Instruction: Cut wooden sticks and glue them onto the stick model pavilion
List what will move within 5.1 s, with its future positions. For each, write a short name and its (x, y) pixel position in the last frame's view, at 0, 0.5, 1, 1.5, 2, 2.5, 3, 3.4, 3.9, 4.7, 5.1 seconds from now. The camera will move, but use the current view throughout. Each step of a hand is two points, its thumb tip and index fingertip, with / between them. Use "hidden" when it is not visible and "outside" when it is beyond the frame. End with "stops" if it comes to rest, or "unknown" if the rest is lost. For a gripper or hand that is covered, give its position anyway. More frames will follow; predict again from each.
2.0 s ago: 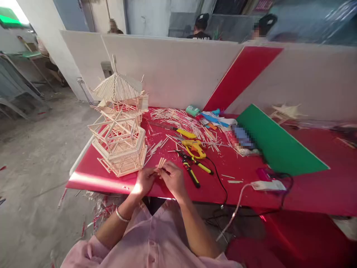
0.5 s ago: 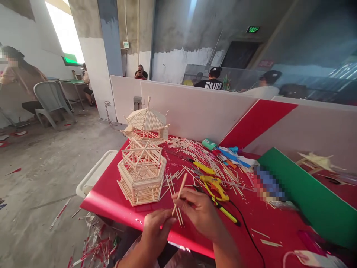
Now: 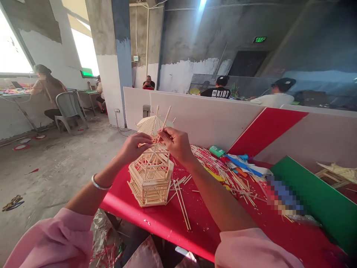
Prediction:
right hand: (158, 130)/(157, 136) (156, 134)/(155, 138) (160, 138)/(159, 139) (162, 137)/(157, 140) (159, 136)/(158, 138) (160, 135)/(157, 138) (160, 136)/(157, 138) (161, 136)/(159, 139) (162, 136)/(158, 139) (164, 137)/(156, 139) (158, 138)/(152, 137)

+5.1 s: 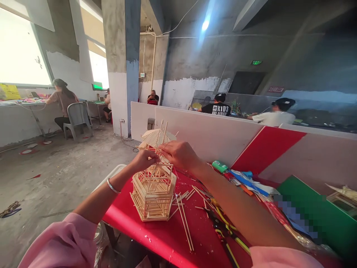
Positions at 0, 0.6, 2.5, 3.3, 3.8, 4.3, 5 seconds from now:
roofed stick pavilion model: (155, 144) (155, 144) (154, 143) (137, 135) (110, 129) (96, 135) (116, 129)
left hand: (160, 159)/(158, 163) (161, 159)/(160, 162) (138, 145)/(141, 148) (123, 141)/(127, 143) (90, 121)/(94, 128) (72, 127)/(77, 135) (101, 130)/(102, 132)
right hand: (163, 151)/(158, 150) (163, 143)/(157, 143) (158, 141)/(160, 140) (142, 132)/(143, 130) unknown

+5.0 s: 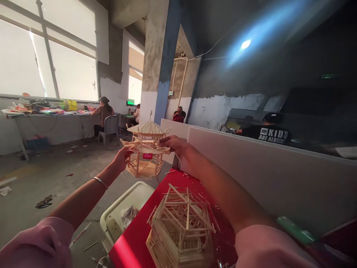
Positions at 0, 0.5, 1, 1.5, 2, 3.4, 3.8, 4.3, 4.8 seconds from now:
roofed stick pavilion model: (147, 149) (180, 164) (197, 180) stops
long wooden stick: hidden hidden hidden (287, 218) (206, 186) (194, 187) (193, 190) (193, 188) (193, 186)
left hand: (131, 147)/(132, 149) (162, 166)/(163, 166) unknown
right hand: (158, 147)/(159, 144) (189, 168)/(190, 165) (209, 190)/(210, 188) (272, 200)/(260, 192) (212, 178)/(202, 185) (235, 236)/(222, 223) outside outside outside

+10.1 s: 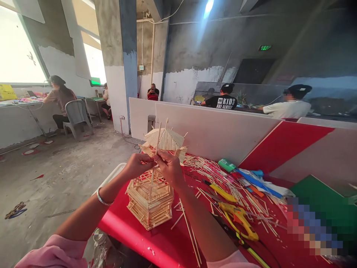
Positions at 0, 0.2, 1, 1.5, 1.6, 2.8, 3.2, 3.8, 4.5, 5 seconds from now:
long wooden stick: (156, 156) (155, 157) (155, 157) (157, 150) (157, 153) (155, 156) (154, 155) (163, 146) (192, 133) (193, 131)
left hand: (155, 163)/(156, 165) (156, 163)/(156, 165) (156, 163)/(154, 166) (157, 163)/(156, 164) (156, 162)/(155, 165) (155, 163)/(155, 166) (155, 163)/(156, 165) (153, 157)/(153, 156) (155, 153)/(154, 151) (160, 152)/(159, 154)
right hand: (153, 155)/(150, 151) (153, 155)/(150, 151) (169, 159)/(165, 155) (190, 224)/(190, 223) (190, 220)/(189, 218) (154, 157)/(152, 154) (154, 157)/(152, 154) (163, 144)/(161, 143) (186, 134)/(188, 136) (184, 133)/(185, 135)

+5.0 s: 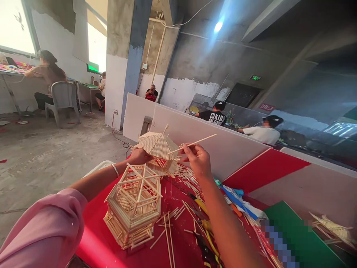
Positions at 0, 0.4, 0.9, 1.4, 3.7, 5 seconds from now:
roofed stick pavilion model: (158, 156) (158, 152) (153, 151) (151, 146) (158, 145) (159, 149)
long wooden stick: (192, 144) (195, 138) (197, 143) (188, 173) (196, 73) (181, 98)
left hand: (152, 158)/(149, 159) (155, 152)/(152, 155) (152, 148)/(149, 150) (145, 143)/(144, 146) (137, 145)/(140, 151) (142, 149)/(144, 148)
right hand: (184, 144)/(183, 145) (188, 140)/(188, 141) (187, 145)/(185, 144) (191, 174)/(183, 164) (215, 80)/(191, 90) (195, 104)/(182, 106)

